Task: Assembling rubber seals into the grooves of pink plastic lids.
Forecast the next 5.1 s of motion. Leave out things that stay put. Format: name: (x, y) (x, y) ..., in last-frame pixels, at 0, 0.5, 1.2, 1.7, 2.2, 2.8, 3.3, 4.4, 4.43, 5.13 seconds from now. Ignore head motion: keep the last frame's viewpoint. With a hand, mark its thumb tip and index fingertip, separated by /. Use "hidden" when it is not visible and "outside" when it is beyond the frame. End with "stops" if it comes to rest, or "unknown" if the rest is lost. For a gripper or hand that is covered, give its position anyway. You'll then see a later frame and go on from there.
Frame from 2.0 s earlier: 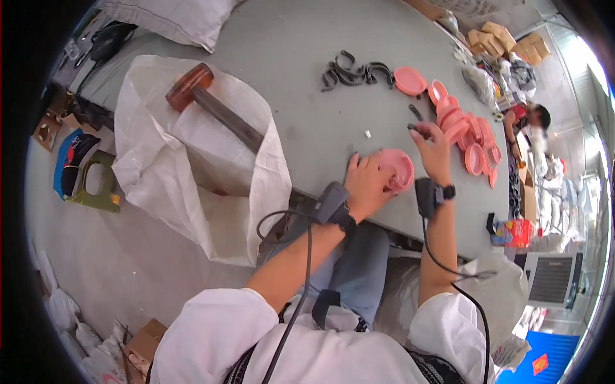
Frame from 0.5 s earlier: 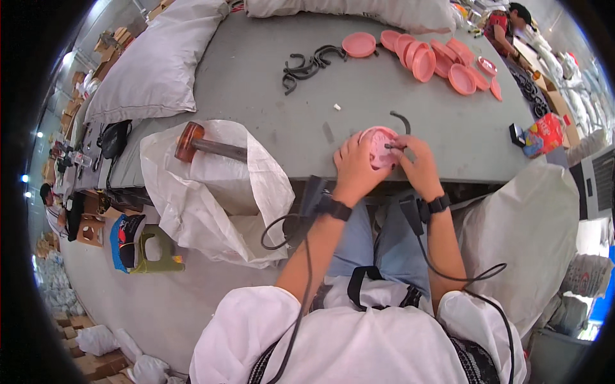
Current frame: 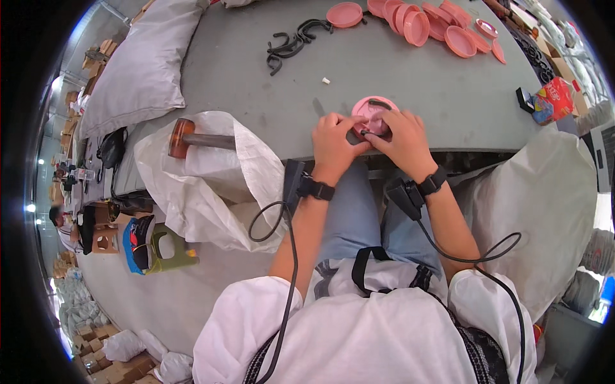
dark curved plastic strip: (388, 113) (387, 110) (386, 106) (387, 107) (384, 104) (388, 124) (398, 125) (402, 118) (402, 119) (394, 125)
left hand: (369, 145)/(363, 122) (361, 146)/(359, 120) (365, 137)/(359, 119) (366, 136)/(362, 117) (368, 136)/(361, 114) (377, 136)/(362, 114) stops
right hand: (371, 139)/(377, 126) (367, 136)/(371, 125) (367, 129)/(369, 122) (366, 134)/(372, 125) (363, 136)/(376, 130) (373, 117)/(381, 110) (394, 97)/(398, 90) (378, 97)/(397, 94) (379, 98)/(397, 94) (383, 100)/(393, 94)

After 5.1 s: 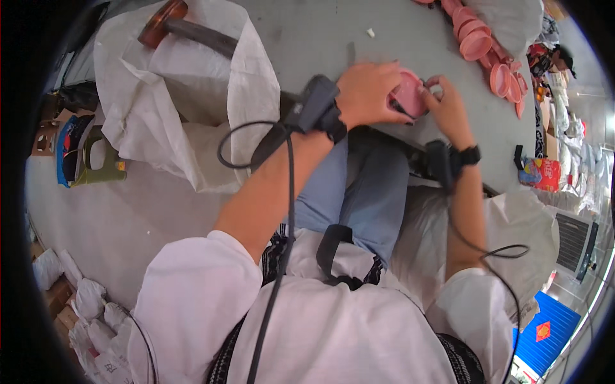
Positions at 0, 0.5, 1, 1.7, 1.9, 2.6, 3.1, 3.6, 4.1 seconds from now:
pink plastic lid: (406, 94) (393, 103) (390, 93) (385, 97) (386, 97) (387, 96) (300, 92) (223, 134) hidden
dark curved plastic strip: (415, 115) (415, 113) (407, 104) (401, 77) (399, 75) (397, 73) (276, 56) hidden hidden
left hand: (405, 117)/(387, 91) (405, 126)/(403, 97) (404, 116)/(392, 87) (379, 87)/(382, 69) (374, 84)/(378, 67) (377, 83)/(382, 68) (255, 85)/(265, 54) (198, 111)/(198, 96) (146, 124)/(147, 107)
right hand: (421, 88)/(430, 88) (437, 104)/(422, 95) (430, 95)/(416, 88) (411, 88)/(413, 90) (412, 90)/(413, 89) (415, 91)/(415, 89) (443, 102)/(428, 119) (436, 94)/(428, 97) (456, 55)/(472, 52)

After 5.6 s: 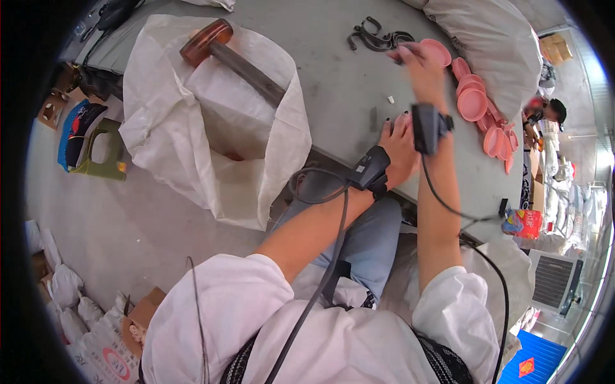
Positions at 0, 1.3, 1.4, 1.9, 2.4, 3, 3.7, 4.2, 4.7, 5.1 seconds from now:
pink plastic lid: (410, 139) (418, 147) (425, 149) (426, 152) (426, 152) (426, 152) (426, 152) (426, 152) (426, 152) (412, 151)
short gray curved strip: (399, 56) (461, 187) (463, 187) (454, 172) (447, 112) (374, 13) (298, 4) (310, 2) stops
dark curved plastic strip: hidden hidden hidden hidden (373, 35) (373, 35) (373, 35) (373, 30) (431, 138) (449, 139)
left hand: (418, 155)/(424, 135) (418, 165)/(423, 138) (430, 169)/(434, 139) (419, 156)/(415, 161) (381, 72)/(403, 92) (357, 15)/(355, 5) (290, 16)/(292, 5) (366, 32)/(372, 25) (422, 141)/(425, 136) (403, 159)/(404, 127)
right hand: (401, 50)/(397, 49) (480, 191)/(472, 189) (478, 189)/(470, 191) (457, 158)/(439, 139) (462, 123)/(452, 132) (454, 125)/(444, 135) (441, 118)/(433, 132) (445, 117)/(436, 129) (448, 128)/(435, 127) (431, 156)/(432, 150)

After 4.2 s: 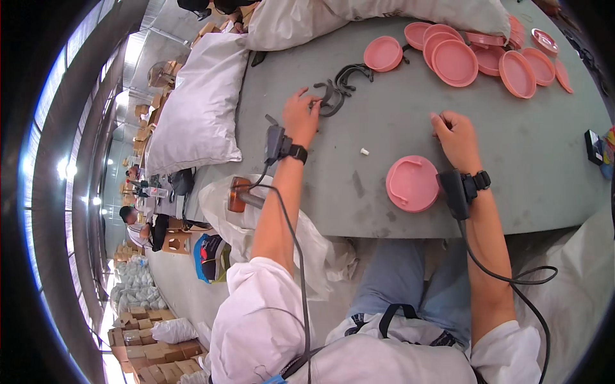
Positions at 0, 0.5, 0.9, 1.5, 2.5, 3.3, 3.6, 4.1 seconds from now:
pink plastic lid: (413, 183) (413, 183) (422, 180) (419, 171) (419, 176) (405, 171) (399, 178) (403, 172)
dark curved plastic strip: (323, 99) (414, 162) (435, 146) (430, 157) (435, 166) (420, 183) (414, 190) (417, 187)
left hand: (320, 106)/(318, 97) (402, 177)/(402, 168) (419, 194)/(399, 164) (423, 198)/(413, 175) (422, 200)/(409, 181) (417, 192)/(396, 174) (418, 194)/(393, 167) (417, 193)/(395, 169)
right hand: (433, 115)/(441, 131) (415, 142)/(406, 150) (422, 183)/(421, 175) (426, 195)/(428, 181) (426, 189)/(431, 183) (367, 96)/(355, 80) (346, 110)/(342, 98) (396, 158)/(403, 147)

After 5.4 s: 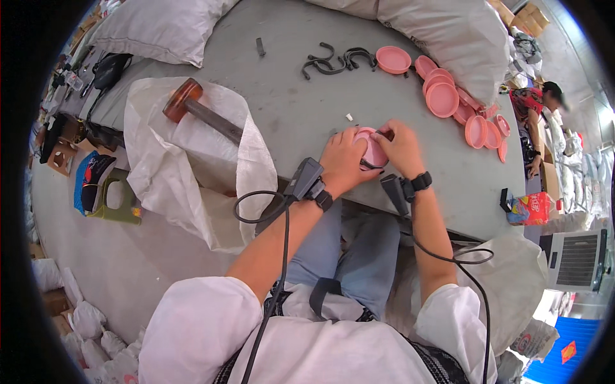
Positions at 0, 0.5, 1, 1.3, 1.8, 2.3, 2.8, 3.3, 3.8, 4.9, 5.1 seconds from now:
pink plastic lid: (371, 149) (374, 146) (374, 150) (374, 156) (349, 149) hidden hidden hidden hidden hidden hidden
dark curved plastic strip: (373, 166) (378, 163) (379, 164) (374, 133) (350, 121) hidden hidden hidden hidden hidden hidden
dark curved plastic strip: (307, 65) (307, 65) (307, 65) (307, 65) (307, 65) (307, 65) (307, 65) (309, 59) (413, 143) (424, 150) (415, 142)
pink plastic lid: (442, 100) (442, 100) (442, 100) (442, 100) (442, 100) (442, 100) (442, 100) (442, 100) (442, 100) (390, 149) (378, 145)
left hand: (375, 168)/(367, 143) (376, 167)/(367, 139) (377, 173)/(369, 123) (380, 177)/(363, 115) (353, 173)/(329, 122) (222, 197)/(213, 182) (310, 93)/(307, 76) (307, 65)/(306, 60) (402, 151)/(414, 137) (377, 178)/(389, 166) (377, 167)/(374, 140)
right hand: (375, 139)/(382, 133) (385, 173)/(388, 157) (383, 166)/(390, 148) (382, 128)/(386, 124) (418, 126)/(413, 122) (411, 124)/(405, 120) (382, 129)/(383, 124) (383, 128)/(382, 125) (425, 127)/(423, 122) (445, 142)/(442, 136) (431, 126)/(428, 120)

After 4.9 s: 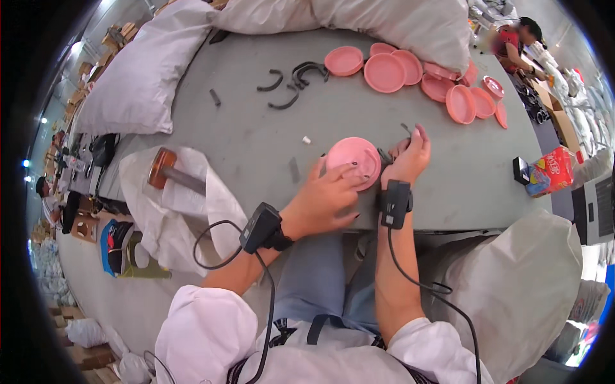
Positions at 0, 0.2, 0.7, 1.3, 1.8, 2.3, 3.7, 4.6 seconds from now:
dark curved plastic strip: (396, 149) (382, 144) (393, 140) (379, 195) (384, 183) (362, 166) (371, 169) (386, 175)
pink plastic lid: (353, 163) (338, 164) (350, 169) (353, 190) (351, 179) (348, 175) (354, 174) (356, 178)
left hand: (349, 198)/(356, 182) (346, 187)/(333, 159) (347, 189)/(334, 181) (343, 175)/(337, 164) (354, 201)/(345, 171) (352, 203)/(344, 182) (351, 197)/(345, 183) (354, 195)/(344, 176)
right hand: (417, 131)/(414, 125) (391, 121)/(390, 114) (388, 148)/(387, 140) (370, 201)/(376, 197) (374, 188)/(369, 189) (355, 196)/(362, 189) (359, 200)/(364, 188) (373, 155)/(381, 150)

